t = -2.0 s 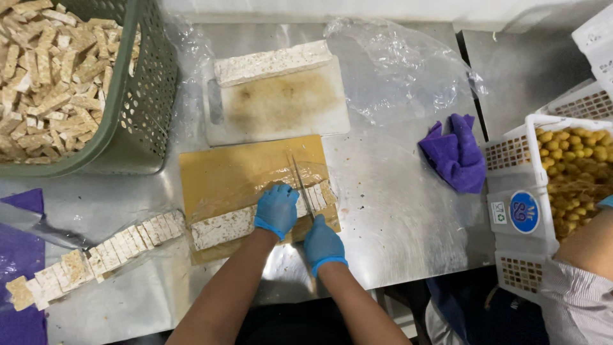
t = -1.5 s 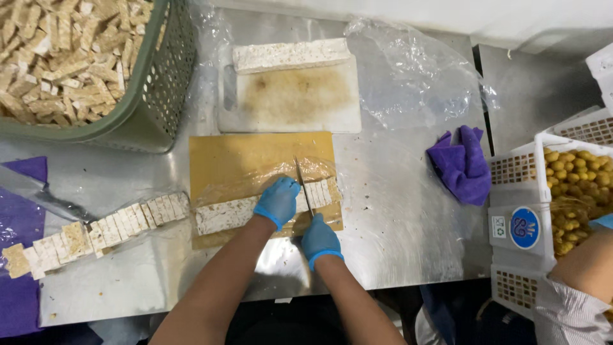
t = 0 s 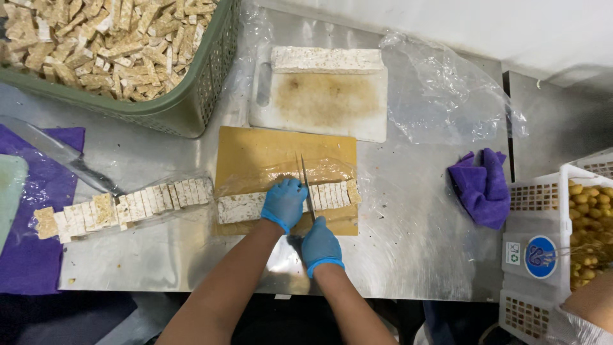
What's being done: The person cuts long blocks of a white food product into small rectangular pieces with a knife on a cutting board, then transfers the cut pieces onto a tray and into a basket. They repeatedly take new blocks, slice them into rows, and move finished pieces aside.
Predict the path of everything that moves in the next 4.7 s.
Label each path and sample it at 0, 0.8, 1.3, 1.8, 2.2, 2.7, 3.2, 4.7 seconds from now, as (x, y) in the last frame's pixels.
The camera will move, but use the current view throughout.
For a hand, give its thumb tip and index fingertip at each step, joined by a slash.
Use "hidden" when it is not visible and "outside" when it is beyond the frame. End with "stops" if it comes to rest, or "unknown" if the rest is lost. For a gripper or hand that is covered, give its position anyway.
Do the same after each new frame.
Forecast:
steel kitchen knife: (309, 196) (300, 197) (294, 199) (299, 193) (298, 195) (292, 193) (287, 192) (276, 196)
white tempeh block on clear plastic wrap: (285, 201) (284, 200) (285, 199) (294, 193) stops
left hand: (298, 198)/(301, 195) (289, 192)/(293, 186) (284, 195)/(287, 191) (288, 190)/(290, 185) (283, 192)/(288, 186) (280, 196)/(285, 190) (279, 196)/(280, 191) (266, 194)/(267, 190)
right hand: (290, 237)/(319, 225) (288, 236)/(310, 219) (294, 231)/(303, 223) (290, 233)/(311, 221) (292, 233)/(308, 220) (293, 230)/(304, 221) (281, 232)/(299, 222) (269, 237)/(289, 228)

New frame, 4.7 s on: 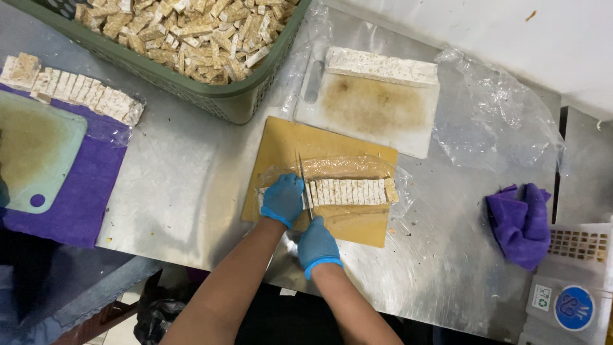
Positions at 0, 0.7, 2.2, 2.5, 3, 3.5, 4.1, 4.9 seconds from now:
steel kitchen knife: (307, 195) (301, 191) (291, 188) (290, 191) (294, 190) (295, 185) (288, 188) (273, 192)
left hand: (296, 191)/(298, 187) (288, 192)/(290, 187) (263, 186)/(257, 176) (267, 193)/(258, 192) (269, 199)/(261, 200) (270, 196)/(262, 196) stops
right hand: (294, 233)/(315, 228) (302, 229)/(313, 222) (299, 226)/(304, 218) (298, 230)/(302, 223) (300, 228)/(303, 223) (296, 224)/(304, 215) (291, 224)/(298, 216) (279, 227)/(286, 218)

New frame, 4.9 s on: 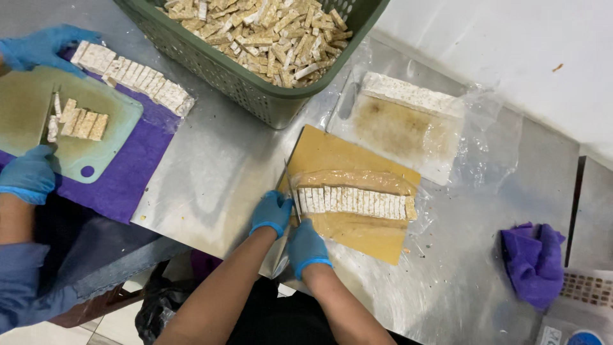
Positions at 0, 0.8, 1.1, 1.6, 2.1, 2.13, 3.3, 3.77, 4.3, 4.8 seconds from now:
steel kitchen knife: (294, 199) (356, 236) (463, 246) (461, 229) (429, 237) stops
white tempeh block on clear plastic wrap: (351, 200) (340, 203) (340, 202) (339, 202) (343, 198) (343, 198) (215, 151) stops
long white tempeh block: (413, 96) (413, 96) (413, 96) (413, 96) (413, 96) (413, 96) (413, 96) (414, 106) (376, 208) (337, 204)
left hand: (289, 200)/(280, 199) (282, 197)/(271, 196) (283, 197)/(272, 201) (280, 194)/(271, 196) (266, 186)/(263, 190) (264, 184)/(261, 188) (189, 156)/(176, 157) (186, 203)/(174, 196) (321, 235)/(308, 204) (304, 212)/(279, 187)
right hand: (297, 233)/(304, 226) (323, 257)/(325, 249) (417, 258)/(425, 260) (416, 245)/(421, 246) (406, 203)/(406, 206) (405, 203)/(404, 205) (400, 135)/(417, 120) (389, 112)/(400, 89) (386, 203)/(385, 192) (374, 215)/(379, 191)

